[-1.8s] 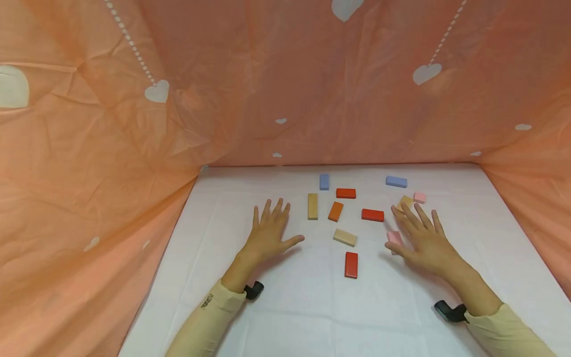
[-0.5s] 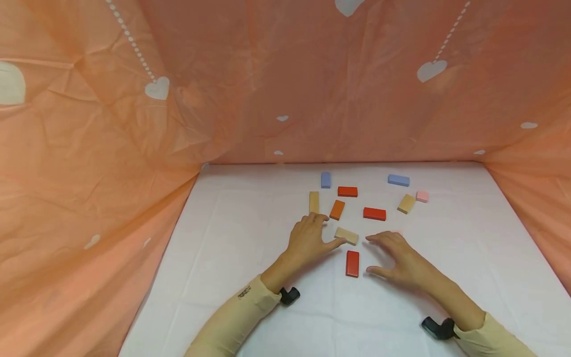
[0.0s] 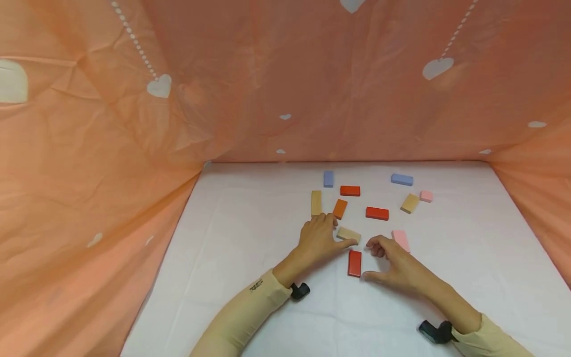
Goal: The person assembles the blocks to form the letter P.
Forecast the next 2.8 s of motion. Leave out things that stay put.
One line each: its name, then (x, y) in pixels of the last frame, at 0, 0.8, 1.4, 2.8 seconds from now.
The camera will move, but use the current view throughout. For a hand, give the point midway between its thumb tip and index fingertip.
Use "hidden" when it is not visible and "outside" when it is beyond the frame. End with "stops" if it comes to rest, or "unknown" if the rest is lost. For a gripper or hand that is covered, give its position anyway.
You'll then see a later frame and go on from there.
red block: (355, 263) (355, 264) (357, 265) (344, 272)
short pale wooden block: (349, 235) (350, 235) (350, 235) (334, 242)
left hand: (342, 236) (345, 235) (344, 232) (326, 244)
right hand: (361, 264) (355, 267) (357, 268) (346, 276)

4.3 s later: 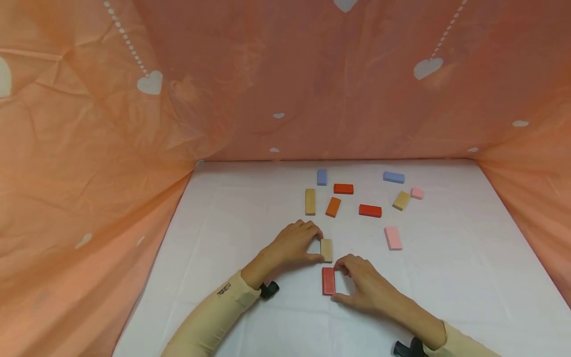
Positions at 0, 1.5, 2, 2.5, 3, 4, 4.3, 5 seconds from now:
left hand: (319, 250) (318, 254) (318, 254) (318, 253) (321, 264) (324, 267) stops
right hand: (330, 285) (328, 282) (328, 282) (332, 274) (338, 248) (335, 213) (334, 207) (333, 213)

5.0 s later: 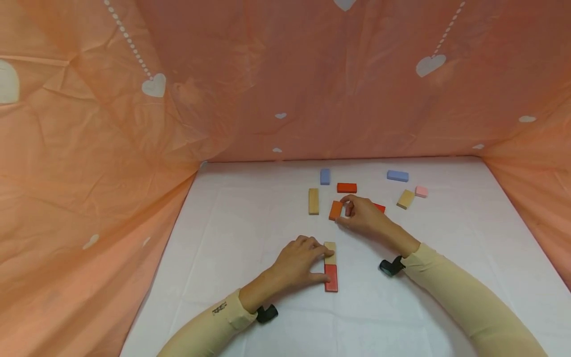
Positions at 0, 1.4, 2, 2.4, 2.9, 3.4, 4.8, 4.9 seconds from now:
orange block: (335, 210) (330, 231) stops
right hand: (336, 213) (332, 232) (330, 232) (330, 232) (329, 231) (338, 222) (369, 211) (368, 212)

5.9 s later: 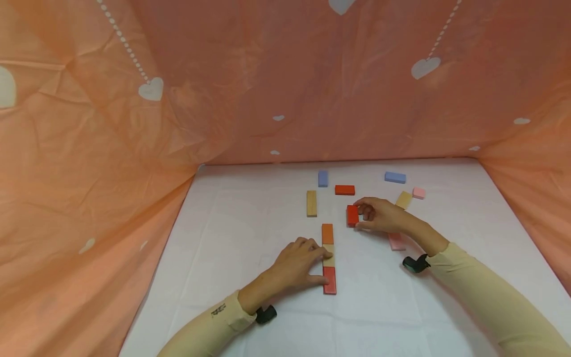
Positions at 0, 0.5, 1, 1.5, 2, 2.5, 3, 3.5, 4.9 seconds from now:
red block: (352, 216) (341, 215) (333, 212) (328, 213) stops
right hand: (352, 218) (340, 216) (332, 214) (327, 214) (326, 217) (326, 214) (320, 207) (312, 204) (308, 193)

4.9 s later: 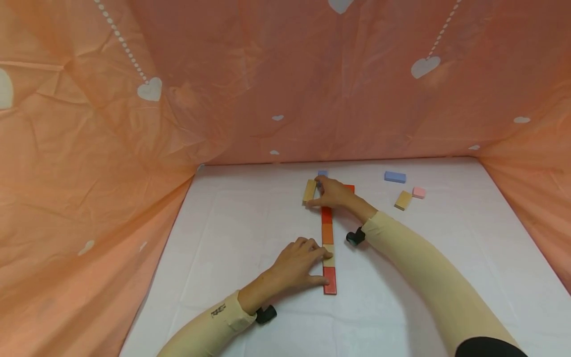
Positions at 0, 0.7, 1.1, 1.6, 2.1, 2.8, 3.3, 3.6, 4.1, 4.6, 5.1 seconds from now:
long wooden block: (309, 192) (319, 187) (325, 192) stops
blue block: (322, 175) (322, 175) (322, 175) (322, 175) (322, 175) (322, 175) (322, 175) (322, 175) (337, 176) stops
left hand: (327, 271) (327, 270) (327, 271) (327, 271) (327, 271) (328, 266) (326, 247) stops
right hand: (308, 193) (317, 189) (323, 192) (325, 194) (324, 194) (325, 189) (332, 178) (334, 178) stops

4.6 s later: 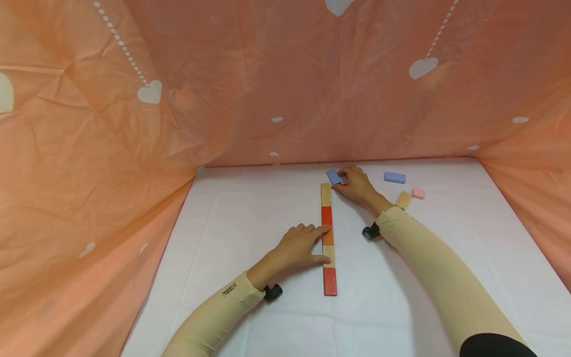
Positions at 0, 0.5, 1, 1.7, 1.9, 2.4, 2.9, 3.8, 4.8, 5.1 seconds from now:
right hand: (333, 181) (336, 180) (345, 183) (345, 184) (345, 183) (344, 183) (343, 182) (367, 195) (365, 190) (364, 190)

